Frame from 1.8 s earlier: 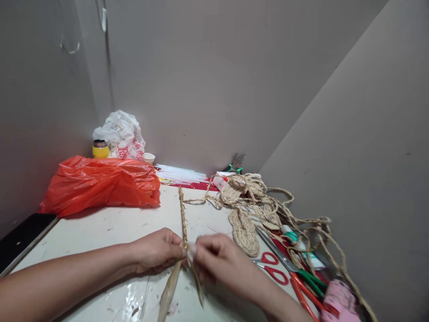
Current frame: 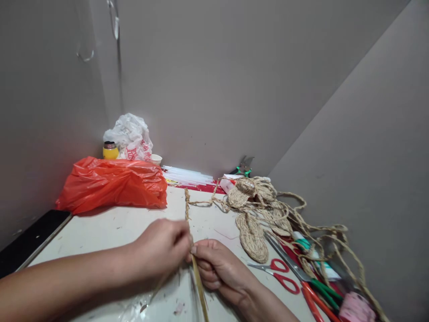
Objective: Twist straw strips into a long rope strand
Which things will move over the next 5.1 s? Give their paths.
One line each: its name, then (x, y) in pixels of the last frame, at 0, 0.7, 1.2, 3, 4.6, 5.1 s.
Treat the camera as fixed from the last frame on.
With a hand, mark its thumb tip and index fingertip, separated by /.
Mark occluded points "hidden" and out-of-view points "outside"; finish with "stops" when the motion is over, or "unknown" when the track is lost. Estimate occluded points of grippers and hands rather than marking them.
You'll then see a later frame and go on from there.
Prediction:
braided straw rope: (188, 224) (188, 227) (191, 226) (188, 225) (190, 234) hidden
red plastic bag: (114, 185) (114, 185) (114, 185) (103, 202) (96, 204) (88, 191)
wide straw strip: hidden hidden hidden hidden (150, 202) (111, 222)
left hand: (190, 248)/(184, 257) (193, 252)/(188, 260) (195, 251)/(190, 251) (201, 260)/(201, 256) (198, 257)/(195, 259) unknown
right hand: (190, 249)/(191, 260) (188, 257)/(191, 267) (190, 256)/(195, 272) (130, 204)/(127, 208) (153, 211)/(150, 216) (125, 210)/(117, 214)

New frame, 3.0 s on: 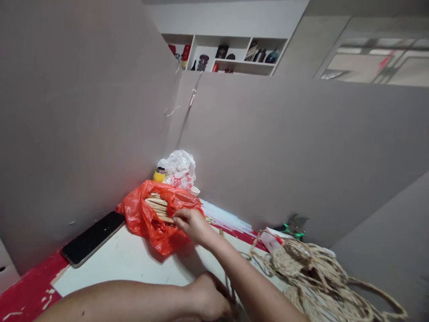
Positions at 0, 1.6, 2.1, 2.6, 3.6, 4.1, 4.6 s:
braided straw rope: (226, 268) (229, 278) hidden hidden (217, 254) (223, 259) (226, 261)
red plastic bag: (160, 215) (161, 215) (155, 203) (156, 202) (162, 201) stops
wide straw strip: hidden (203, 229) (158, 235) (174, 192) outside outside outside
right hand: (176, 224)/(171, 226) (205, 238)/(201, 242) (171, 228)/(164, 229) (180, 200)/(178, 201) outside (219, 320)/outside (228, 306)/(228, 320)

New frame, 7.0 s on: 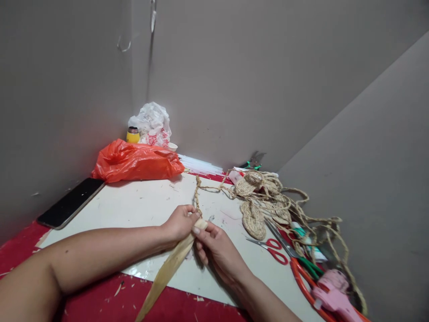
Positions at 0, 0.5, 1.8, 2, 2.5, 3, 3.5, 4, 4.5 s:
wide straw strip: (171, 266) (173, 255) (180, 261) (178, 263) (175, 264) (195, 260) (199, 272) (200, 272) (203, 274)
left hand: (205, 211)/(199, 217) (204, 213)/(199, 217) (204, 209)/(202, 214) (204, 211)/(200, 215) (204, 209)/(201, 216) (204, 209)/(199, 216) (197, 207)/(196, 213) stops
right hand: (195, 226)/(196, 233) (201, 230)/(201, 216) (199, 225)/(198, 225) (197, 225)/(198, 225) (199, 226)/(196, 228) (214, 219)/(215, 224) (193, 235)/(200, 243) (196, 233)/(199, 240) (197, 232)/(197, 241)

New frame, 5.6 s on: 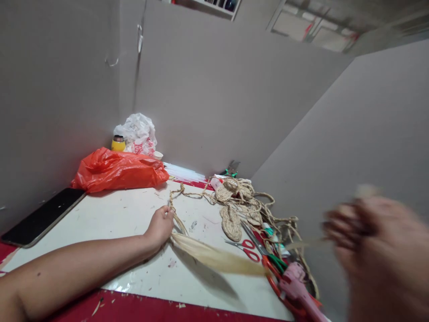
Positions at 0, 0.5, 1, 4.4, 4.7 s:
braided straw rope: (172, 202) (174, 206) (174, 203) (182, 223) (183, 213)
wide straw strip: (216, 258) (179, 301) (182, 271) (70, 220) (70, 220)
narrow straw strip: hidden hidden hidden (199, 242) (232, 251)
thin straw sliver: hidden (200, 243) hidden (123, 212) (123, 212)
left hand: (175, 211)/(174, 219) (178, 214)/(177, 221) (177, 213)/(176, 220) (186, 218)/(183, 222) (189, 222)/(183, 227)

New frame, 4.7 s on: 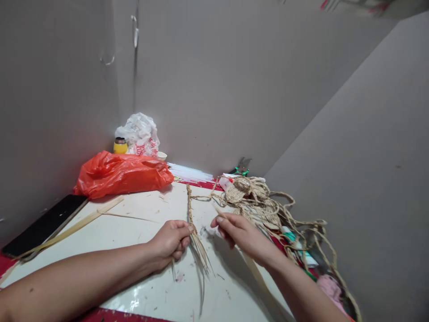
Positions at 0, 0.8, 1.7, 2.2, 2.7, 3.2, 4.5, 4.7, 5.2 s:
braided straw rope: (190, 216) (195, 210) (194, 209) (195, 209) (196, 209) (195, 210) (195, 210) (194, 210) (192, 212)
narrow straw strip: (249, 261) (214, 236) (205, 228) (223, 259) (227, 267) (224, 271) (216, 284) (219, 292) (232, 286)
left hand: (197, 226)/(191, 232) (199, 228)/(196, 235) (197, 228)/(192, 235) (199, 230)/(199, 236) (200, 229)/(199, 237) (200, 229)/(197, 237) (200, 229)/(201, 242) (198, 228)/(200, 231) (197, 229)/(198, 236)
right hand: (217, 219)/(214, 230) (199, 231)/(200, 246) (213, 228)/(211, 233) (205, 233)/(208, 239) (208, 245)/(204, 241) (200, 234)/(194, 245) (193, 231)/(194, 244) (194, 231)/(197, 248) (214, 241)/(223, 255)

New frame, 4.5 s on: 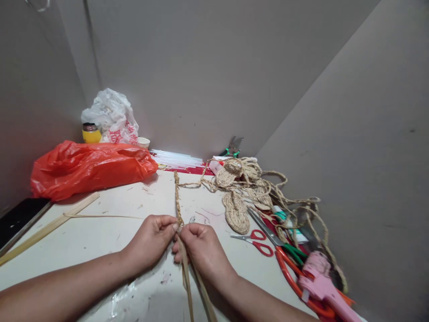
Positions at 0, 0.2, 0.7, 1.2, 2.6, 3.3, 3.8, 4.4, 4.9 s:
narrow straw strip: (202, 288) (206, 296) (220, 287) (233, 306) (242, 277) (220, 232) (220, 279) (205, 265) (203, 266)
left hand: (184, 226)/(185, 241) (181, 225)/(185, 226) (180, 226)/(182, 233) (182, 225)/(178, 234) (180, 227)/(174, 236) (181, 227)/(175, 234) (181, 228)/(179, 234) stops
right hand: (177, 228)/(179, 242) (178, 228)/(182, 247) (200, 237)/(211, 251) (177, 237)/(180, 248) (228, 228)/(233, 234) (221, 228)/(220, 223) (195, 238)/(196, 239) (192, 238)/(196, 245) (189, 228)/(187, 221)

